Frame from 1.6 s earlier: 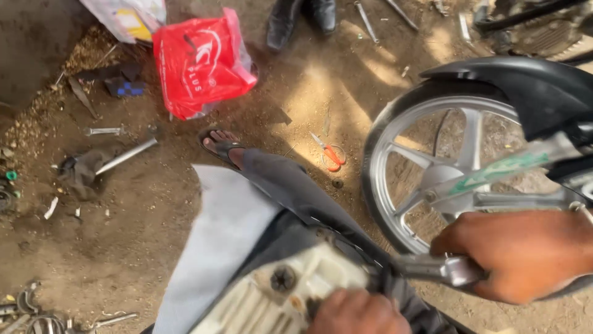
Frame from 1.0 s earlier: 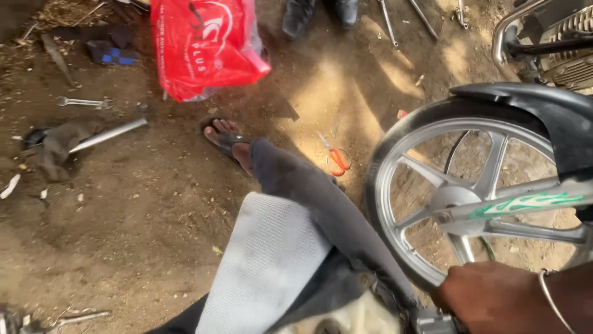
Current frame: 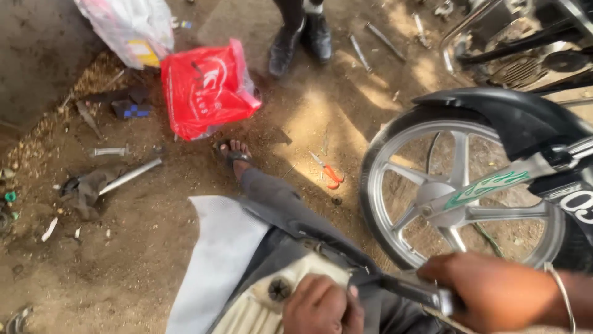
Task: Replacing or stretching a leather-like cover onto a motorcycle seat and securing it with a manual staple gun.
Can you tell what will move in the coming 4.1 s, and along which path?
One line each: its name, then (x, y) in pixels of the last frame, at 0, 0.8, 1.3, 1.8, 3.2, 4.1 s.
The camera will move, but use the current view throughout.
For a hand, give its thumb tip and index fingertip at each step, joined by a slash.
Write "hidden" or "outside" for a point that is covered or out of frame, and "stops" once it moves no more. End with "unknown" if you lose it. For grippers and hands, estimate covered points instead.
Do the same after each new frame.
motorcycle seat with black cover: (278, 292) (248, 294) (260, 320) (264, 318) outside outside
silver manual staple gun: (422, 293) (377, 278) (432, 294) (418, 313) (394, 328) outside
left hand: (349, 290)/(338, 306) (353, 297)/(339, 310) outside/(340, 321) (335, 283)/(308, 296) outside/(382, 326) outside
right hand: (454, 308)/(423, 274) (380, 298)/(389, 287) outside/(420, 279) outside/(401, 301) outside/(388, 331) outside

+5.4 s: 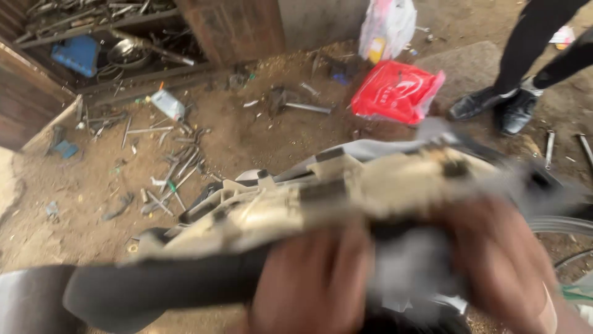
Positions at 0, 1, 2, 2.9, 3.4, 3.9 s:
motorcycle seat with black cover: (296, 227) (258, 163) (290, 177) (301, 195) (286, 195) (289, 194)
left hand: (356, 259)/(355, 233) (393, 76)/(376, 72) (416, 136)/(385, 130) (403, 178)/(398, 159) (415, 151)/(392, 142) (423, 129)/(395, 130)
right hand: (422, 237)/(432, 220) (410, 80)/(418, 82) (422, 123)/(404, 123) (413, 166)/(416, 154) (433, 169)/(425, 161) (432, 133)/(437, 125)

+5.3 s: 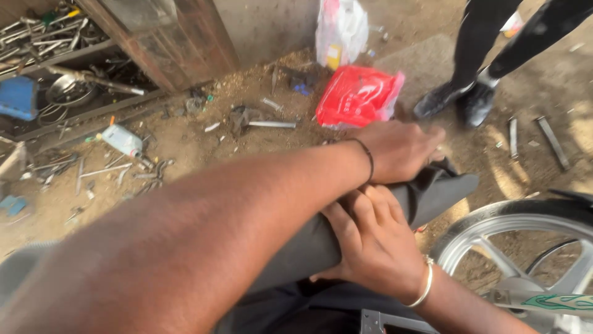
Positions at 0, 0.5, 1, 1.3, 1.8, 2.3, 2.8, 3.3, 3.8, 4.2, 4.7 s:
motorcycle seat with black cover: (278, 255) (287, 250) (308, 254) (292, 233) (276, 238) (268, 235) (268, 235) (264, 234) (306, 216) stops
silver manual staple gun: (394, 324) (394, 324) (394, 324) (394, 324) outside (425, 262) (394, 238) (436, 273) (436, 236) (424, 221) (479, 257)
left hand: (437, 157)/(428, 144) (436, 147)/(423, 137) (375, 260)/(350, 246) (387, 249)/(373, 247) (394, 246)/(379, 246) (389, 249)/(374, 249) (377, 239)/(378, 232) (393, 237)/(384, 229) (409, 237)/(395, 236) (404, 241)/(394, 234) (407, 241)/(389, 232)
right hand: (315, 280)/(326, 198) (327, 273)/(326, 194) outside (381, 327)/(374, 320) outside (458, 314)/(465, 296) (410, 284)/(427, 282) (456, 322)/(467, 283) (441, 281)/(460, 286) (425, 266)/(447, 267) (498, 313)/(490, 289)

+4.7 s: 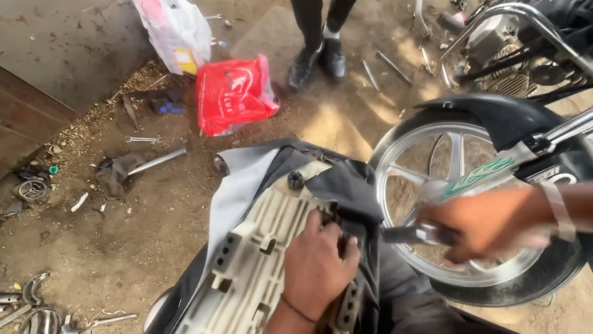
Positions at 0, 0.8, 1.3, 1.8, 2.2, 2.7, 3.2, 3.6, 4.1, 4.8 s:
motorcycle seat with black cover: (259, 278) (251, 277) (247, 286) (226, 317) outside outside outside outside outside outside
silver manual staple gun: (422, 235) (385, 242) (371, 249) (374, 258) (438, 320) (432, 331) outside stops
left hand: (357, 243)/(337, 244) (352, 235)/(338, 238) (375, 242)/(328, 217) (365, 252)/(319, 221) (381, 279)/(332, 228) outside/(364, 304) outside/(361, 305) outside (366, 328)/(352, 315) (276, 244)/(260, 239)
right hand: (449, 263)/(430, 241) (420, 269)/(418, 253) (387, 279)/(405, 256) (388, 283)/(396, 261) outside/(435, 291) (425, 332)/(392, 298) (400, 293)/(395, 291) (400, 315)/(380, 305) (378, 286)/(367, 279) (307, 211)/(289, 210)

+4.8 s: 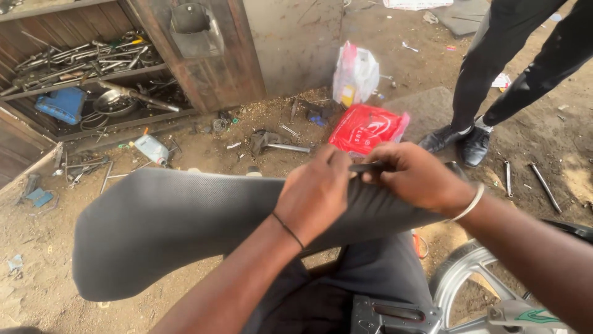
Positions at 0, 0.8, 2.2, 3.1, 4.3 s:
motorcycle seat with black cover: (250, 218) (251, 198) (269, 202) (275, 200) (277, 205)
left hand: (347, 176)/(342, 168) (341, 141)/(340, 139) (350, 180)/(328, 171) (362, 177)/(359, 161) (372, 176)/(355, 175)
right hand: (372, 185)/(362, 178) (378, 149)/(368, 140) (365, 169)/(364, 170) (371, 167)/(372, 162) (316, 247)/(321, 190)

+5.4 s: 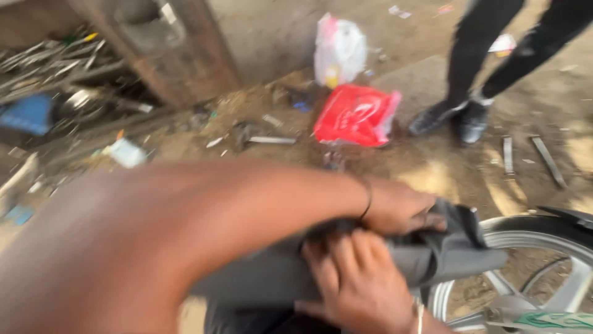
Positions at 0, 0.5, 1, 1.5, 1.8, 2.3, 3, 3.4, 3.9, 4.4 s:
motorcycle seat with black cover: (278, 264) (291, 262) (281, 248) (289, 251) (284, 247) (281, 243) (294, 248) (301, 246) (290, 245) (285, 263)
silver manual staple gun: outside outside outside (428, 287) (359, 193) (385, 239) (454, 280) (411, 219) (445, 288) outside
left hand: (443, 228)/(424, 217) (365, 299)/(360, 284) (392, 277)/(385, 275) (400, 277)/(392, 274) (399, 278)/(391, 272) (427, 280)/(410, 240) (420, 263)/(407, 265) (429, 280)/(419, 263) (419, 271)/(407, 256) outside/(423, 281)
right hand: (307, 307)/(316, 238) (347, 324)/(327, 317) outside outside outside/(444, 331) outside/(422, 326) outside/(455, 332) (436, 323)/(446, 323) outside outside

